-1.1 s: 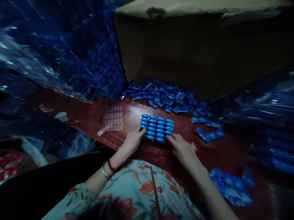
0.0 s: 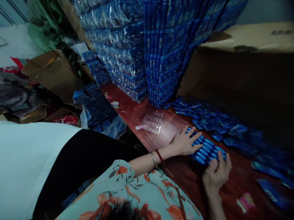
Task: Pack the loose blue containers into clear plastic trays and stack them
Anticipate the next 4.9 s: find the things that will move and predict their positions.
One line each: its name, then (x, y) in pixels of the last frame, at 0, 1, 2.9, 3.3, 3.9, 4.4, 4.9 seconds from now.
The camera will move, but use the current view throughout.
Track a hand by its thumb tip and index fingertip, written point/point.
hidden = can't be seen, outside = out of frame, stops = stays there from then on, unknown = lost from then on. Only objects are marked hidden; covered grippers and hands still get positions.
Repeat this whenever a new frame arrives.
small blue container: hidden hidden hidden hidden (184, 126) (180, 124) (173, 128)
small blue container: hidden hidden hidden hidden hidden (237, 130) (245, 170)
left hand: (203, 146)/(201, 133) (203, 145)/(200, 132) (188, 140)/(186, 129) (180, 120)/(183, 119) (181, 128)/(179, 124) (184, 128)/(185, 124) (178, 126)/(173, 123)
right hand: (214, 160)/(219, 150) (213, 159)/(218, 149) (222, 164)/(227, 160) (236, 152)/(231, 150) (195, 125)/(190, 120) (238, 124)/(236, 123) (257, 169)/(254, 168)

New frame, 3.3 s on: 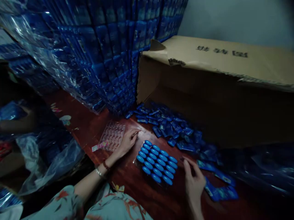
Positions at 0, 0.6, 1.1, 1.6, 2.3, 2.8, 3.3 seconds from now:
small blue container: hidden (144, 137) (141, 135) (130, 146) (136, 162) (136, 164) (141, 161)
small blue container: hidden hidden (182, 140) (190, 179) (182, 194) (176, 196) (171, 193)
left hand: (138, 133)/(142, 130) (142, 140)/(141, 134) (144, 140)/(145, 135) (134, 143)/(132, 138) (133, 163)/(138, 161) (132, 169)/(138, 169) (138, 163)/(140, 167)
right hand: (183, 160)/(181, 157) (154, 133)/(151, 128) (181, 135)/(182, 130) (196, 179)/(196, 173) (184, 195)/(187, 191) (178, 201)/(181, 196) (174, 198)/(176, 192)

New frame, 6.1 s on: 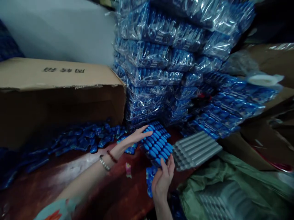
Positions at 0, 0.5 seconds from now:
clear plastic tray filled with blue containers: (157, 147) (162, 130)
left hand: (151, 131)/(149, 124) (159, 120)/(161, 117)
right hand: (164, 158)/(171, 151) (156, 134)/(168, 133)

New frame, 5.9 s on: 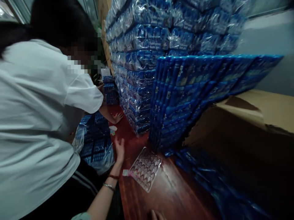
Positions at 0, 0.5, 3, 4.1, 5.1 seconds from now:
clear plastic tray: (146, 169) (146, 169) (146, 169) outside outside
left hand: (122, 139)/(121, 135) (133, 138)/(129, 132) (144, 105)/(141, 97) (173, 187)/(174, 179) (188, 182)/(189, 170)

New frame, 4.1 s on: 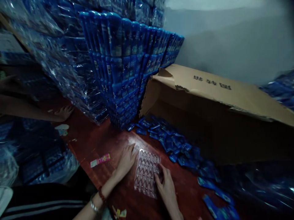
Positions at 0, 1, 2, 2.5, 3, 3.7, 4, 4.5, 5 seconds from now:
clear plastic tray: (147, 174) (147, 190) (147, 190) (147, 190) (147, 190) (147, 190) (147, 190) (150, 198) (160, 194)
small blue container: hidden hidden (124, 138) (126, 147) (145, 170) (149, 167) (149, 172) (151, 176) (153, 174)
small blue container: hidden hidden hidden (167, 147) (170, 204) (176, 178) (168, 177) (169, 184) (171, 184)
left hand: (136, 151)/(136, 145) (145, 142)/(145, 133) (127, 139)/(125, 133) (130, 148)/(129, 142) (146, 171)/(145, 167) (151, 169)/(154, 166) (146, 172)/(153, 175) (149, 175)/(155, 165) (141, 154)/(139, 149)
right hand: (156, 173)/(158, 165) (149, 136)/(148, 129) (139, 134)/(135, 130) (162, 146)/(163, 138) (162, 201)/(158, 190) (168, 180)/(166, 173) (167, 186)/(159, 173) (164, 182)/(157, 173) (159, 157)/(154, 154)

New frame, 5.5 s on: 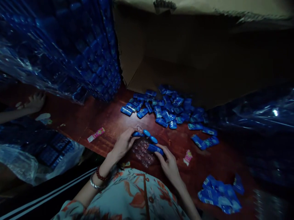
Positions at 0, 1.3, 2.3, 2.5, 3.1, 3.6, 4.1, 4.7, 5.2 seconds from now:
small blue container: (137, 134) (148, 138) stops
small blue container: (156, 149) (159, 139) (157, 141) stops
small blue container: hidden hidden (131, 130) (137, 141) (146, 143) stops
small blue container: hidden hidden (179, 129) (168, 149) (154, 146) stops
small blue container: hidden hidden hidden hidden hidden hidden (154, 115) (133, 143) (142, 150)
small blue container: hidden hidden (161, 127) (161, 127) (161, 127) (161, 127) (165, 129) (152, 153) (150, 152)
left hand: (138, 136)/(139, 133) (145, 141)/(153, 136) (131, 131)/(132, 126) (138, 142)/(136, 138) (144, 147)/(148, 145) (140, 145)/(147, 140) (155, 117)/(156, 111) (131, 144)/(129, 141) (141, 153)/(145, 151)
right hand: (158, 152)/(156, 146) (157, 141)/(153, 136) (177, 134)/(181, 128) (171, 152)/(172, 146) (157, 150)/(152, 146) (164, 147)/(159, 140) (161, 131)/(163, 124) (157, 160)/(154, 153) (154, 156)/(148, 151)

